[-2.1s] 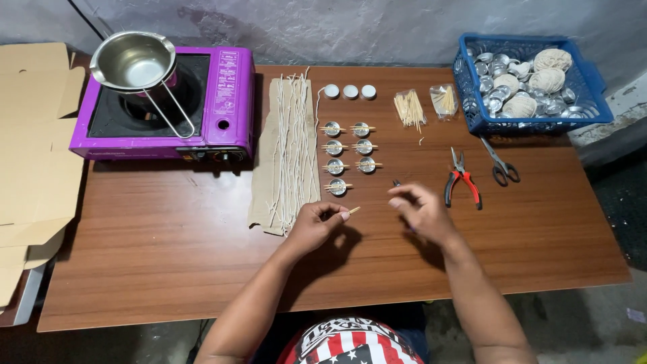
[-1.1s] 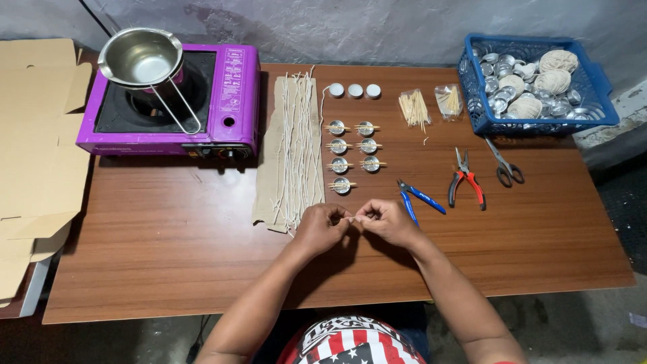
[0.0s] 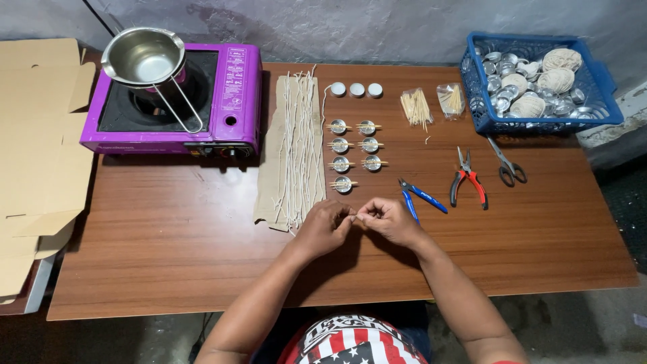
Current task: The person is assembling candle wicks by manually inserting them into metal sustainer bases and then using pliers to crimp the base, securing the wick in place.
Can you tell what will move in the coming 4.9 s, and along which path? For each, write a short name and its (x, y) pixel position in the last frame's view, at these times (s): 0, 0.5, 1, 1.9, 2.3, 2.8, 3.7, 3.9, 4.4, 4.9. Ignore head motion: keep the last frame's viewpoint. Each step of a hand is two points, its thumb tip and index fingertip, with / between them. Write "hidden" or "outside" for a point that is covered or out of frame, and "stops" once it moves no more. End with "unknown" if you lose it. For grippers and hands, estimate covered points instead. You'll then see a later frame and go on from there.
red and black needle-nose pliers: (467, 175) (467, 175) (467, 175) (467, 175) (467, 175) (466, 174) (447, 181) (392, 212) (372, 227) (374, 228)
pair of wooden toothpicks: (355, 216) (355, 215) (355, 212) (353, 220) (351, 225) (350, 208) (345, 206) (340, 207) (342, 217) (344, 220)
left hand: (353, 221)/(353, 215) (351, 218)/(351, 215) (351, 215)/(353, 212) (346, 220)/(348, 223) (347, 228)/(347, 230) (344, 213)/(346, 213) (341, 210)/(341, 211) (338, 211)/(341, 212) (339, 218)/(340, 222) (340, 222)/(341, 224)
right hand: (360, 218)/(359, 216) (361, 214)/(356, 213) (355, 221)/(354, 211) (353, 221)/(353, 216) (355, 226)/(355, 223) (448, 180)/(474, 187) (446, 193)/(442, 197) (393, 236)/(392, 233) (372, 252)/(375, 239) (373, 245)/(376, 238)

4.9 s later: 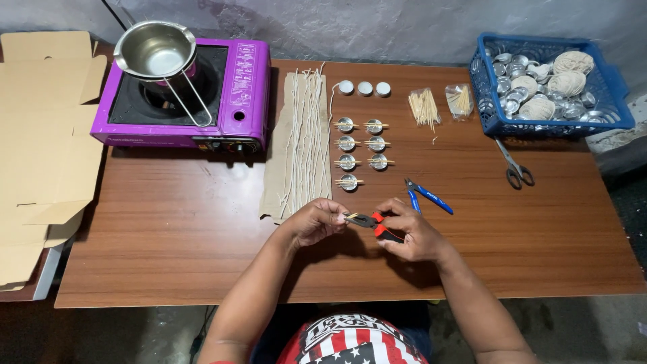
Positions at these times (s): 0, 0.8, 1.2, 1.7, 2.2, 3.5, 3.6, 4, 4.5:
pair of wooden toothpicks: (350, 216) (349, 223) (352, 220) (359, 209) (360, 206) (358, 197) stops
left hand: (346, 218)/(347, 220) (344, 225)/(346, 226) (347, 223)/(348, 224) (361, 216)/(362, 215) (355, 208)/(356, 208) (354, 200)/(355, 197) stops

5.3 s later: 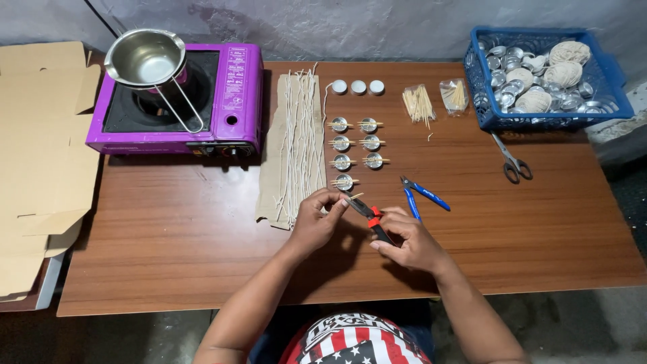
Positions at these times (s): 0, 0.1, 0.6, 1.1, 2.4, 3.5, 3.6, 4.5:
red and black needle-nose pliers: (375, 218) (377, 219) (376, 222) (377, 223) (382, 228) (378, 233) stops
pair of wooden toothpicks: (353, 197) (354, 197) (351, 199) (355, 201) (352, 222) stops
left hand: (348, 201)/(349, 199) (348, 201)/(349, 200) (347, 203)/(348, 202) (349, 204)/(350, 204) (347, 226)/(345, 229) stops
right hand: (370, 244)/(378, 240) (374, 241)/(381, 241) (371, 247)/(376, 243) (373, 247)/(378, 244) (380, 256)/(387, 245) (380, 258)/(384, 251) (380, 258)/(385, 251) (374, 260)/(382, 253)

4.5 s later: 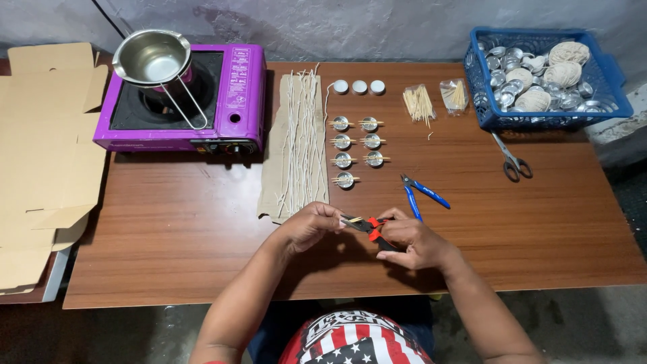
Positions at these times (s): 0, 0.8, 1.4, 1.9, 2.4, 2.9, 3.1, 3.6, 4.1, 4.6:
red and black needle-nose pliers: (375, 230) (374, 233) (373, 232) (377, 226) (466, 162) (473, 166) stops
pair of wooden toothpicks: (351, 220) (350, 226) (349, 225) (348, 218) (345, 209) (341, 204) (338, 202) (345, 208) (344, 211) (352, 208)
left hand: (345, 225)/(345, 228) (344, 228)/(346, 228) (343, 229)/(344, 229) (341, 222)/(342, 224) (345, 219)/(344, 213) (337, 213)/(340, 208) (327, 207)/(333, 202) (331, 210)/(335, 195) (332, 214)/(334, 204) (334, 220)/(324, 224)
right hand: (375, 257)/(383, 249) (375, 261)/(380, 254) (375, 261)/(380, 251) (380, 254)/(387, 247) (458, 175)/(466, 180) (463, 178)/(470, 184) (459, 178)/(470, 187) (362, 217)/(358, 204) (356, 213)/(353, 211) (363, 211)/(360, 208)

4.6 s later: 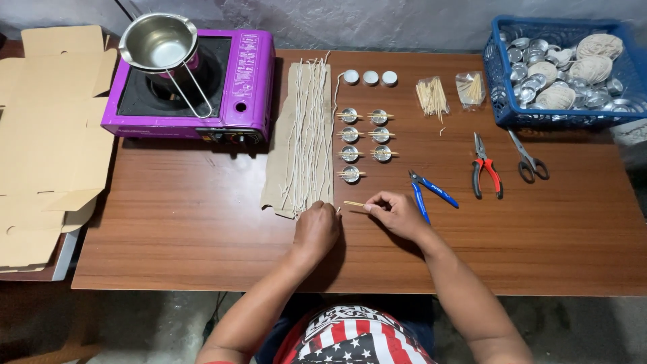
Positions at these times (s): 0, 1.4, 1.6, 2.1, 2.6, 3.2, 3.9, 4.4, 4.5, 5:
short white wick: (339, 210) (341, 202) (341, 202) (343, 203) (343, 203) (352, 209) (351, 212) (356, 214) (356, 215) (359, 219)
left hand: (338, 215)/(328, 219) (347, 200)/(348, 194) (346, 201)/(349, 195) (347, 203)/(349, 198) (344, 204)/(348, 201) (345, 212)/(350, 208) (349, 214)/(348, 195) (355, 216)/(359, 213) stops
right hand: (368, 208)/(366, 205) (369, 209)/(370, 210) (369, 208)/(370, 210) (370, 209)/(370, 210) (370, 208)/(370, 207) (371, 212)/(372, 213) (369, 215)/(370, 215) stops

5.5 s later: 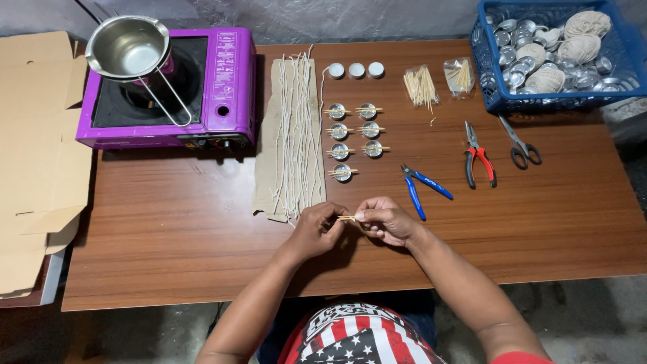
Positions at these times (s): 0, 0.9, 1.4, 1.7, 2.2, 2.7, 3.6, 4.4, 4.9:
pair of wooden toothpicks: (348, 217) (348, 207) (348, 207) (349, 205) (356, 205) (353, 205) (351, 206) (330, 191) (328, 186)
short white wick: (352, 219) (348, 209) (348, 210) (349, 208) (354, 206) (351, 207) (349, 210) (328, 195) (325, 191)
left hand: (345, 220)/(348, 219) (338, 210)/(338, 206) (337, 210)/(337, 206) (337, 206)/(338, 203) (338, 210)/(344, 205) (341, 208)/(341, 204) (343, 211)/(340, 208) (323, 196)/(321, 196) (319, 192)/(316, 194)
right hand: (358, 217)/(359, 218) (358, 212)/(355, 207) (359, 211)/(356, 207) (358, 208)/(355, 204) (363, 206)/(363, 205) (363, 208)/(361, 204) (361, 210)/(358, 205) (428, 148)/(427, 143) (516, 69)/(512, 78)

